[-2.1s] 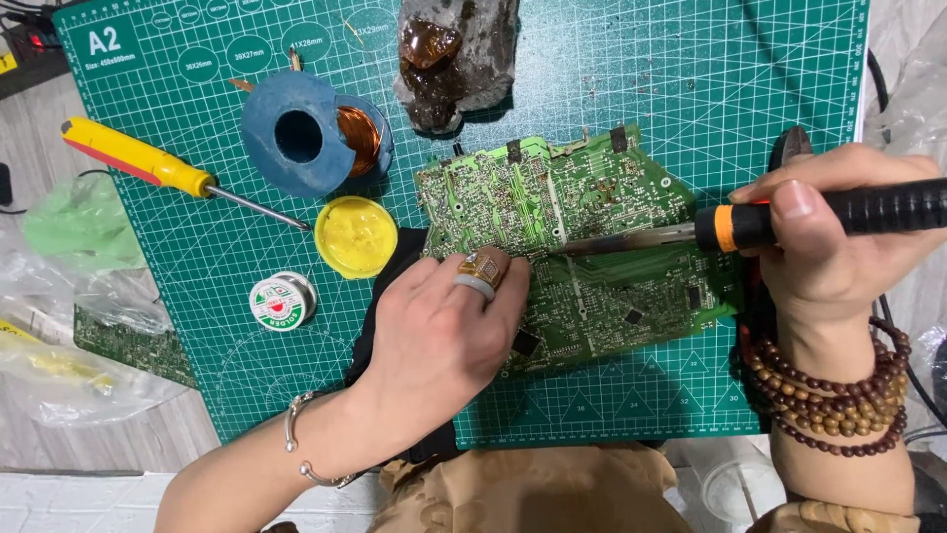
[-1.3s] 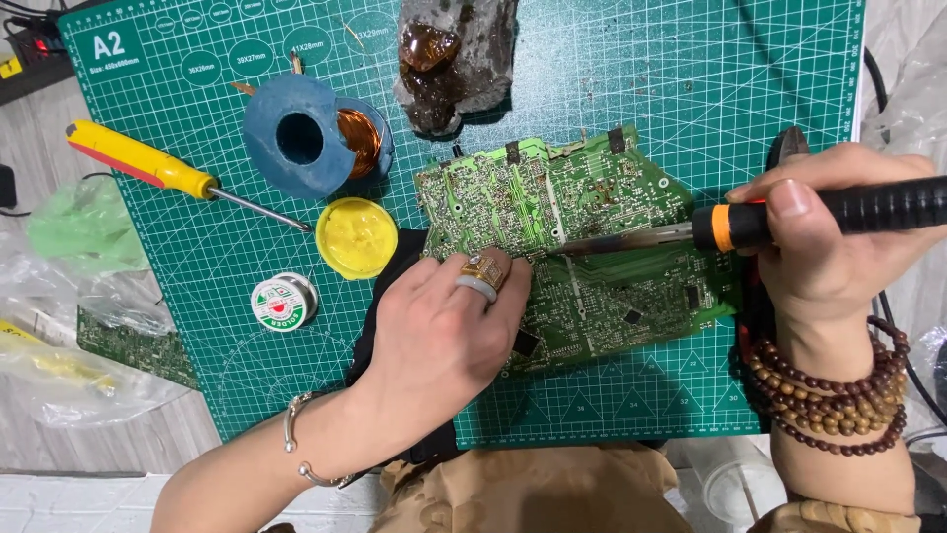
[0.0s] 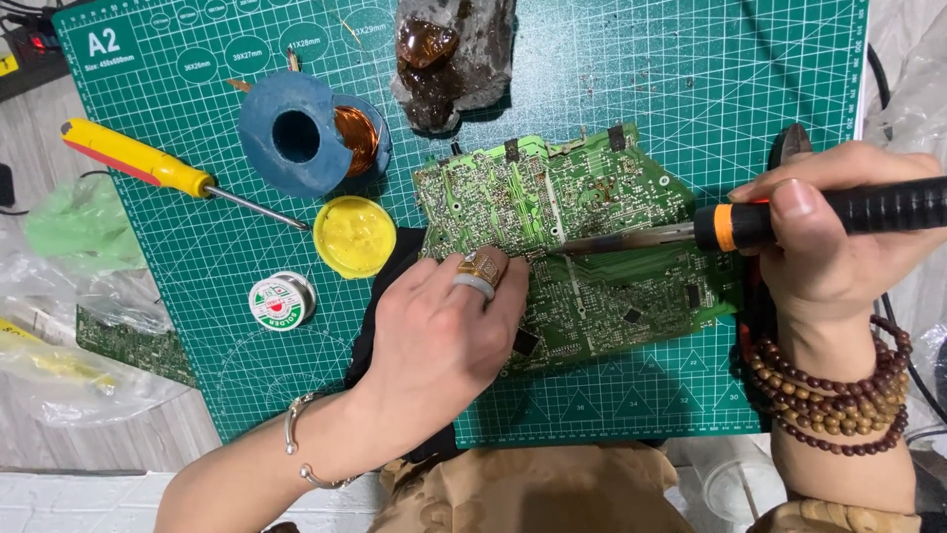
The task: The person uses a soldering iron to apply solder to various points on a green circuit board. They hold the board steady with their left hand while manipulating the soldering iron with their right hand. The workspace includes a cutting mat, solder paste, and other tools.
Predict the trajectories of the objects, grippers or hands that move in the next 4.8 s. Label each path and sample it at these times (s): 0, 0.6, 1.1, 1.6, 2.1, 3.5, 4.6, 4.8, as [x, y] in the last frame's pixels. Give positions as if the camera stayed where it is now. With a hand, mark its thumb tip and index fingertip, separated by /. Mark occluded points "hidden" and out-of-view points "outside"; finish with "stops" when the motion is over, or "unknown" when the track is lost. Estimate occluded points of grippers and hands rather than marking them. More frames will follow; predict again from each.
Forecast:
left hand: [484, 278]/[522, 256] [478, 277]/[519, 257] [497, 267]/[514, 273] [509, 270]/[521, 263] [501, 266]/[516, 267] [496, 261]/[509, 281] [497, 260]/[504, 290] [507, 268]/[507, 259]

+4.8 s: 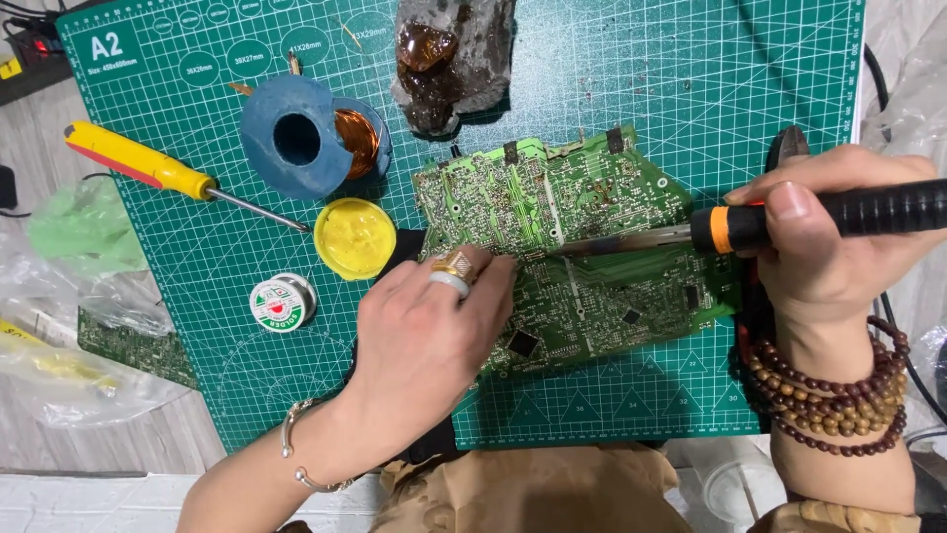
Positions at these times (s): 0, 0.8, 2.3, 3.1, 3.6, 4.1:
black and orange soldering iron: [746, 227] [777, 219] [668, 213] [756, 230] [757, 231] [760, 236]
left hand: [506, 270]/[506, 262] [487, 288]/[479, 276] [489, 282]/[482, 262] stops
right hand: [781, 183]/[748, 195] [799, 175]/[774, 194] [787, 184]/[756, 187] [783, 186]/[760, 189] [785, 191]/[757, 194] [791, 195]/[762, 194]

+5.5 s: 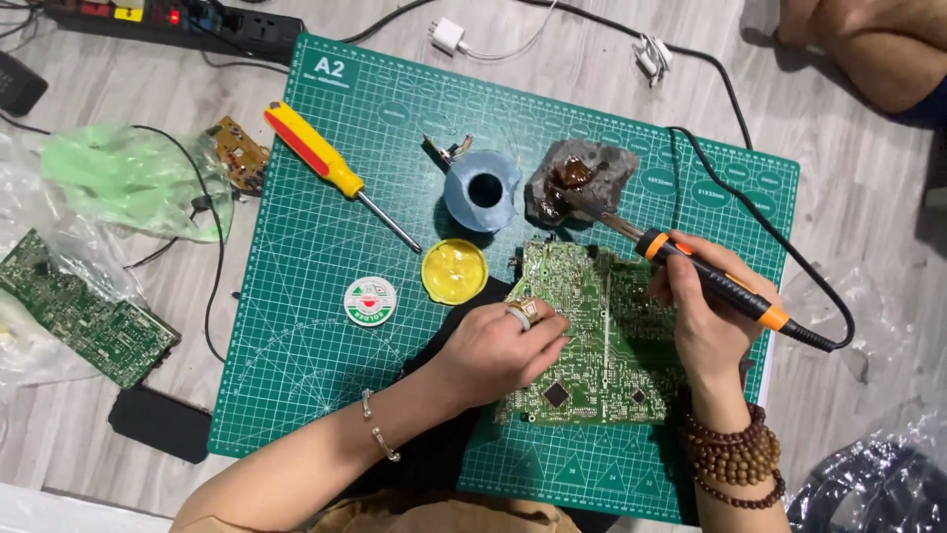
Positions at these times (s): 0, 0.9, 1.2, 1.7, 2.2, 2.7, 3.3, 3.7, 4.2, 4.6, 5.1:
black and orange soldering iron: [695, 268] [788, 362] [751, 363] [742, 364] stops
right hand: [678, 252]/[673, 236] [820, 344]/[783, 347] [777, 346]/[749, 344] [769, 346]/[743, 349] [770, 352]/[737, 356] stops

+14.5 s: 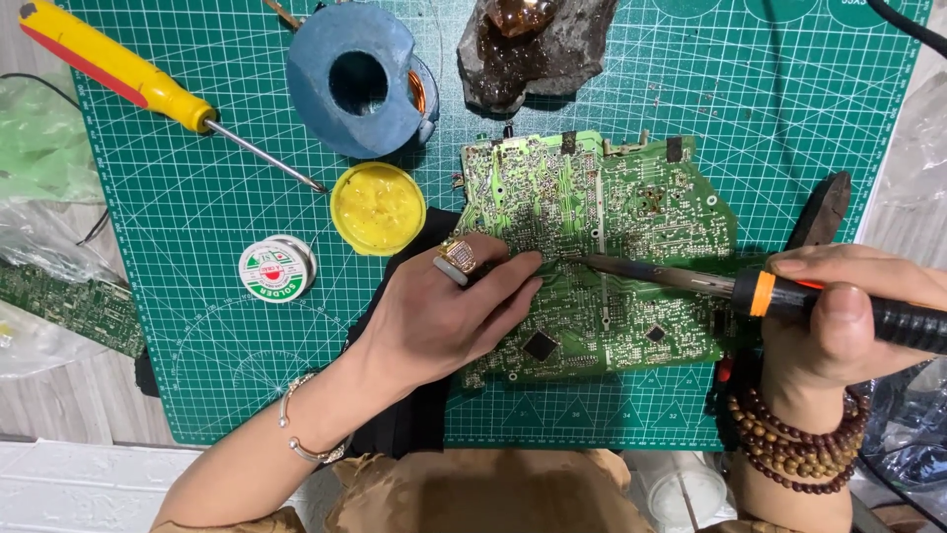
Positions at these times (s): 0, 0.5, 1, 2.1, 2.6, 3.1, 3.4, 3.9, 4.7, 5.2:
black and orange soldering iron: [789, 299] [792, 299] [793, 299] [793, 296] [793, 296] [793, 298] [789, 296] [790, 295] [795, 295] [819, 293]
right hand: [843, 290]/[794, 266] [846, 285]/[798, 267] [845, 283]/[796, 267] [849, 281]/[799, 266] [846, 282]/[798, 264] [850, 286]/[796, 265] [839, 279]/[792, 261] [842, 278]/[795, 263] [852, 281]/[798, 264] [873, 273]/[827, 277]

